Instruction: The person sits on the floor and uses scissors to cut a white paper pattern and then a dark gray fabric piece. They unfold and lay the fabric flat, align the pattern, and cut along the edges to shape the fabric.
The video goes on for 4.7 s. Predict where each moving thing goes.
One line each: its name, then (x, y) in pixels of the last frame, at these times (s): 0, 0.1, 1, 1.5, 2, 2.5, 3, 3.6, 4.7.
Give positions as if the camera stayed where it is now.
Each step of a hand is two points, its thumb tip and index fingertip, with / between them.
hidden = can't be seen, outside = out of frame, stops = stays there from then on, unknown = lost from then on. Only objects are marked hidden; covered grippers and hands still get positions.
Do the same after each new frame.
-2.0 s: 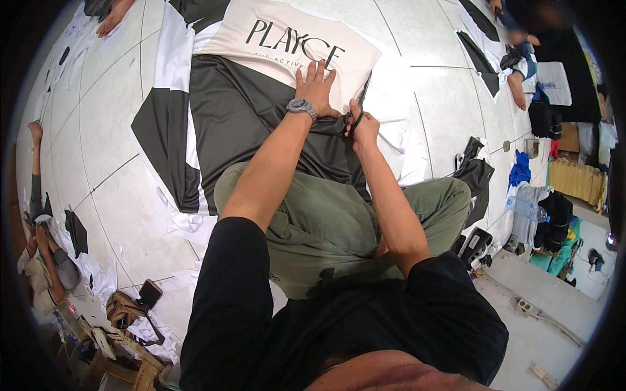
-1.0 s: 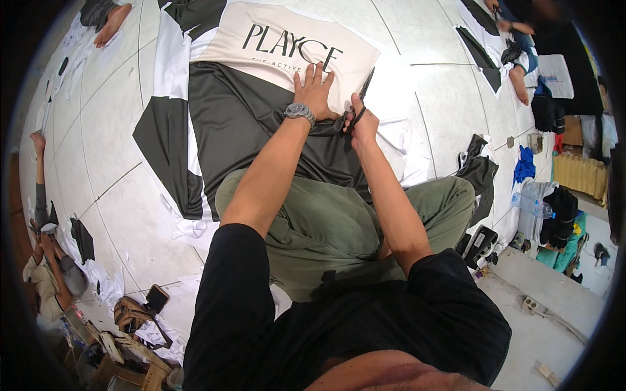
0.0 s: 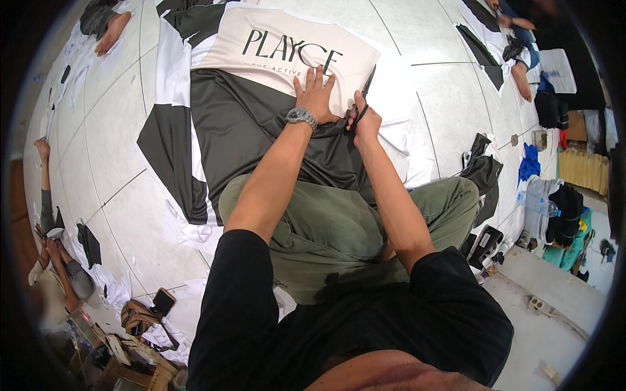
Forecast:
black scissors: (361, 101) (361, 101) (370, 100) (387, 115) (382, 117) (364, 108) (361, 105) (363, 98) (364, 98)
right hand: (357, 92)/(355, 107) (356, 93)/(354, 107) (365, 93)/(360, 107) (382, 115)/(378, 128) (381, 114)/(373, 127) (362, 107)/(352, 120) (357, 100)/(347, 114) (361, 91)/(353, 105) (359, 91)/(356, 105)

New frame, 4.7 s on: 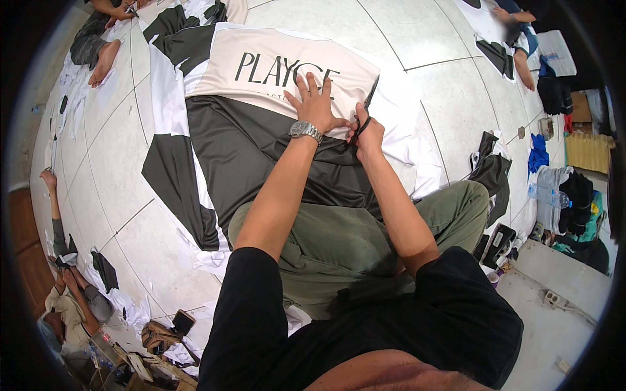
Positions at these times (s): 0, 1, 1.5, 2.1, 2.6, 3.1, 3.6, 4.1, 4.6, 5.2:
black scissors: (365, 109) (365, 109) (365, 108) (366, 104) (368, 99) (370, 95) (371, 92) (375, 88) (380, 84) (438, 114)
white fabric offcut: (406, 137) (406, 137) (406, 137) (406, 137) (406, 137) (406, 137) (406, 137) (406, 137) (406, 137) (437, 162)
right hand: (360, 103)/(357, 118) (362, 101)/(355, 114) (359, 103)/(355, 116) (361, 97)/(356, 111) (363, 92)/(359, 106) (365, 88)/(362, 102) (366, 86)/(365, 100) (368, 80)/(369, 96) (372, 78)/(376, 95) (425, 120)/(433, 128)

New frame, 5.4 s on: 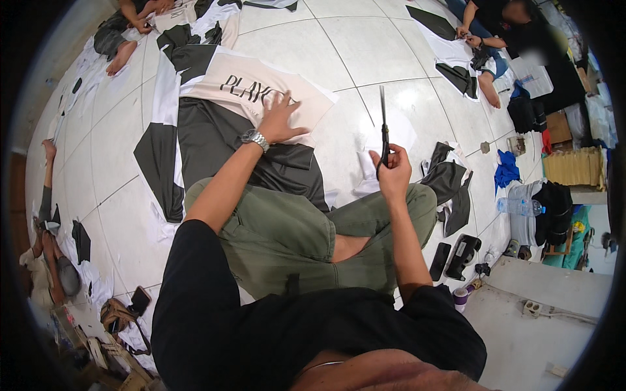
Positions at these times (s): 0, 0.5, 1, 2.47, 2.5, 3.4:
black scissors: (384, 132) (333, 163) (328, 145) (334, 150) (334, 152) (341, 148)
left hand: (303, 135)/(300, 104) (338, 178)/(340, 161) (325, 167)/(323, 161) (320, 171)/(323, 142) (322, 172)/(325, 143) (324, 172)/(331, 139)
right hand: (371, 153)/(386, 149) (332, 204)/(339, 167) (326, 160)/(334, 162) (337, 152)/(328, 163) (339, 152)/(329, 162) (344, 155)/(340, 165)

